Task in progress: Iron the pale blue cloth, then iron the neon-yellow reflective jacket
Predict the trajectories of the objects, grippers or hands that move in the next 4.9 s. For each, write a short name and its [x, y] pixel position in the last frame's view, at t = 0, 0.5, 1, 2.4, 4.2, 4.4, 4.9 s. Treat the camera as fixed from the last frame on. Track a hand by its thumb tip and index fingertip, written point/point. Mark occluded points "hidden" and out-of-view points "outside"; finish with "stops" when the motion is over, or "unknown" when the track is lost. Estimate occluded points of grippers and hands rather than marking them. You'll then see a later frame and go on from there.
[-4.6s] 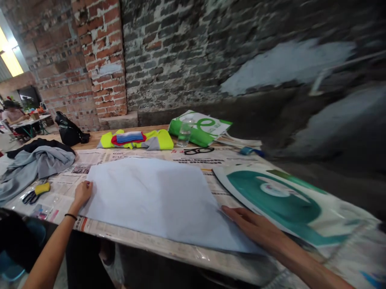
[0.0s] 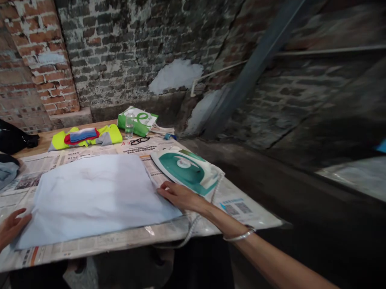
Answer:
pale blue cloth: [95, 197] [95, 200] [96, 203] [80, 207] [89, 207] [88, 206] [99, 203]
left hand: [34, 215]/[26, 212] [26, 228]/[22, 219] [160, 221]/[148, 197] [112, 181]/[112, 168] [45, 225]/[38, 220] [54, 210]/[52, 203] [84, 219]/[93, 206]
right hand: [155, 191]/[160, 194] [167, 213]/[166, 205] [158, 206]/[165, 211] [113, 260]/[104, 227] [78, 208]/[82, 192] [76, 201]/[80, 188] [101, 182]/[99, 186]

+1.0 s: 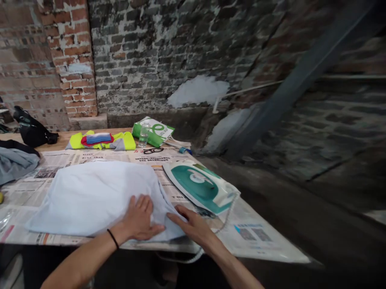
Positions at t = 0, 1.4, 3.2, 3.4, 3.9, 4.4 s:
pale blue cloth: [106, 198] [91, 199] [98, 202] [98, 200] [108, 199] [109, 198]
left hand: [167, 226]/[157, 202] [123, 181]/[125, 169] [59, 209]/[53, 204] [68, 197]/[67, 191] [94, 210]/[103, 201] [99, 222]/[104, 211]
right hand: [167, 211]/[174, 218] [116, 253]/[111, 221] [88, 200]/[93, 187] [88, 193]/[92, 183] [113, 180]/[110, 184] [133, 203]/[131, 201]

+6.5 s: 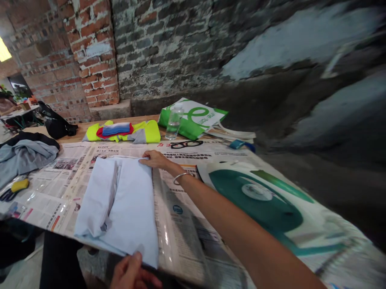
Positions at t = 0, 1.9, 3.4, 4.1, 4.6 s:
left hand: [142, 251]/[152, 268] [127, 161]/[121, 150] [89, 223]/[95, 216] [108, 214]/[113, 200] [111, 237]/[117, 210]
right hand: [142, 161]/[142, 161] [145, 254]/[138, 238] [98, 173]/[102, 175] [119, 180]/[117, 164] [118, 170]/[119, 162]

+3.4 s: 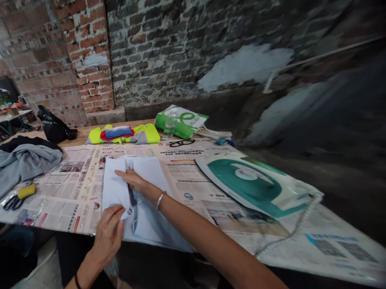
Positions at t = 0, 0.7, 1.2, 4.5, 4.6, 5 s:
pale blue cloth: [138, 197] [141, 197] [142, 198] [146, 161] [139, 177] [134, 184]
left hand: [118, 219]/[126, 210] [135, 209]/[135, 195] [138, 232]/[140, 205] [122, 154]/[124, 157] [119, 160]/[121, 163] [113, 160]/[112, 162]
right hand: [113, 172]/[116, 175] [135, 178]/[130, 163] [132, 168]/[130, 161] [144, 187]/[133, 184] [137, 200]/[127, 198] [134, 216]/[123, 200]

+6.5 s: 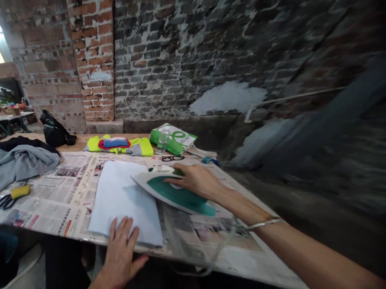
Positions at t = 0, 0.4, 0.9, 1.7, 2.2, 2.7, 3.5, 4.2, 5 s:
teal and white iron: [175, 191] [134, 197] [129, 194] [131, 183] [130, 171] [137, 198] [134, 180] [177, 206] [138, 186]
left hand: [143, 257]/[140, 230] [142, 252]/[138, 232] [133, 244]/[138, 233] [135, 242]/[139, 232] [136, 242]/[139, 232] [135, 244]/[139, 232] [114, 240]/[115, 223] [101, 229]/[103, 221] [145, 257]/[139, 239]
right hand: [166, 181]/[173, 176] [123, 188]/[130, 182] [118, 188]/[126, 181] [117, 176]/[128, 174] [117, 162]/[128, 160] [122, 191]/[134, 188] [120, 175]/[132, 173] [159, 186]/[173, 190] [125, 178]/[137, 173]

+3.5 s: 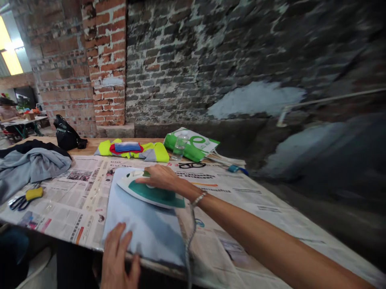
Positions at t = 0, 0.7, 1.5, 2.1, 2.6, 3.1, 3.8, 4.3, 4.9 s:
pale blue cloth: [143, 214] [143, 214] [143, 214] [143, 214] [143, 214] [143, 214] [143, 214] [143, 214] [145, 202]
teal and white iron: [151, 188] [202, 221] [155, 194] [158, 220] [146, 211] [164, 222] [270, 268] [252, 215] [252, 216]
left hand: [130, 254]/[131, 234] [114, 239]/[116, 230] [165, 278]/[158, 255] [137, 263]/[142, 251] [123, 249]/[123, 241] [121, 251]/[120, 239] [108, 239]/[110, 237] [112, 191]/[106, 184] [120, 187]/[119, 191]
right hand: [134, 182]/[148, 180] [180, 196]/[196, 202] [140, 184]/[152, 180] [140, 211]/[154, 206] [131, 208]/[140, 197] [144, 209]/[160, 208] [227, 229]/[240, 231] [227, 189]/[225, 185] [159, 199]/[168, 206]

